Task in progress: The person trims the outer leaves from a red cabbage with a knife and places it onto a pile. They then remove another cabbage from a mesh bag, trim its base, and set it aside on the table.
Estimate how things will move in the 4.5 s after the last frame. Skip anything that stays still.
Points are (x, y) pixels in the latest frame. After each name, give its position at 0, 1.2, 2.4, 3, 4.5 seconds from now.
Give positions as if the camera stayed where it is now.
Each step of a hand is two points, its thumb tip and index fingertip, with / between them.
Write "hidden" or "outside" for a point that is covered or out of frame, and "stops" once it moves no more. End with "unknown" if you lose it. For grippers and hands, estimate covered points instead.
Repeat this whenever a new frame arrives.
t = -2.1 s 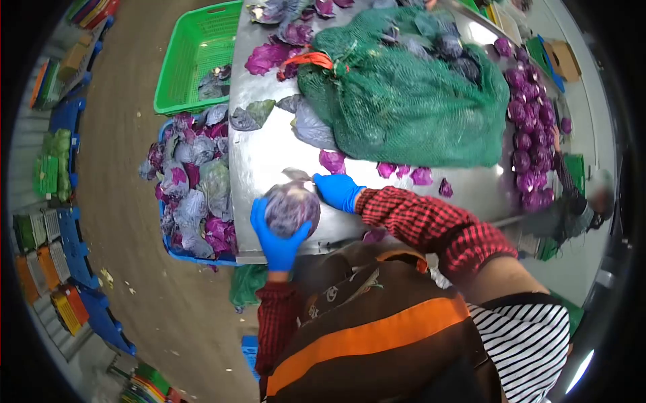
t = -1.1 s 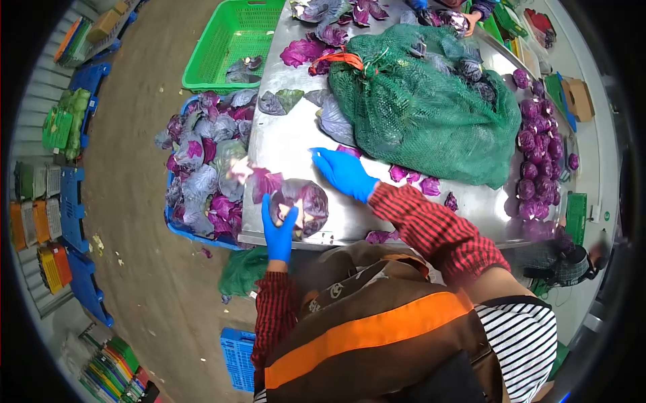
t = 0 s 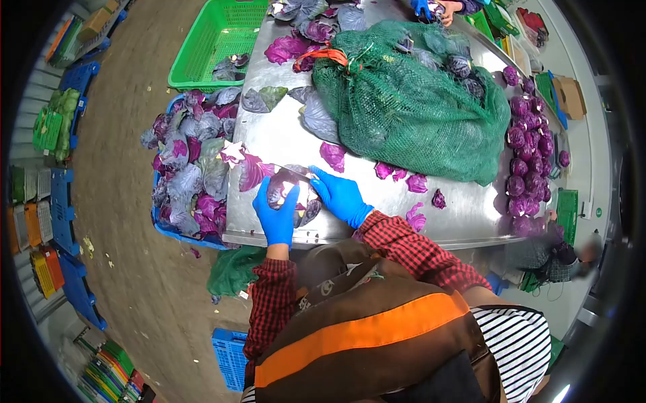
red cabbage head: (295, 196) (287, 203) (284, 203) (280, 195) (288, 211)
small knife: (294, 172) (286, 165) (294, 177) (310, 146) (301, 142)
left hand: (294, 190)/(267, 180) (285, 210)/(264, 185) (286, 192)/(254, 188) (298, 190)/(251, 191) (298, 236)/(272, 198)
right hand: (313, 184)/(313, 167) (300, 181)/(307, 180) (309, 189)/(309, 172) (321, 164)/(323, 154) (295, 156)/(302, 147)

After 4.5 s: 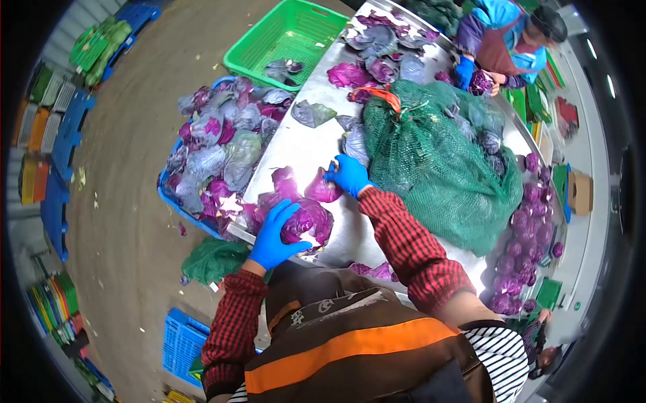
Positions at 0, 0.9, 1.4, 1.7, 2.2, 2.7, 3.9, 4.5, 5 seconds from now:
red cabbage head: (307, 224) (321, 220) (309, 205) (323, 199) (328, 196) (327, 192) (301, 222) (310, 200) (319, 195)
small knife: (334, 165) (352, 202) (349, 196) (348, 190) (345, 179) (356, 154) (321, 149) (337, 191) hidden
large purple cabbage leaf: (323, 186) (323, 136) stops
left hand: (309, 250)/(297, 207) (328, 231)/(293, 201) (297, 203)/(296, 202) (331, 203)/(311, 200) (342, 200)/(311, 198) (331, 197)/(306, 192) (292, 242)/(297, 208) (317, 222)/(282, 185) (331, 214)/(310, 177)
right hand: (325, 176)/(333, 170) (347, 211)/(353, 203) (348, 163)/(359, 156) (355, 208)/(357, 193) (356, 193)/(359, 184) (348, 171)/(359, 174) (320, 170)/(327, 165) (342, 206)/(343, 189) (339, 206)/(343, 189)

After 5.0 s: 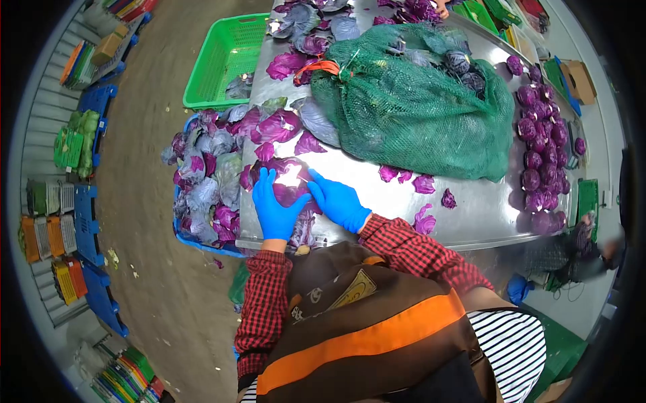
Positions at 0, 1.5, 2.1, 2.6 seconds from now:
red cabbage head: (289, 185) (290, 183) (285, 194) (281, 196)
small knife: hidden (302, 163) (312, 152) (304, 161)
left hand: (308, 198)/(273, 172) (308, 189)/(277, 169) (305, 207)/(267, 183) (285, 191)/(253, 190)
right hand: (311, 187)/(313, 170) (310, 172)/(317, 163) (310, 172)/(320, 169) (300, 182)/(315, 173)

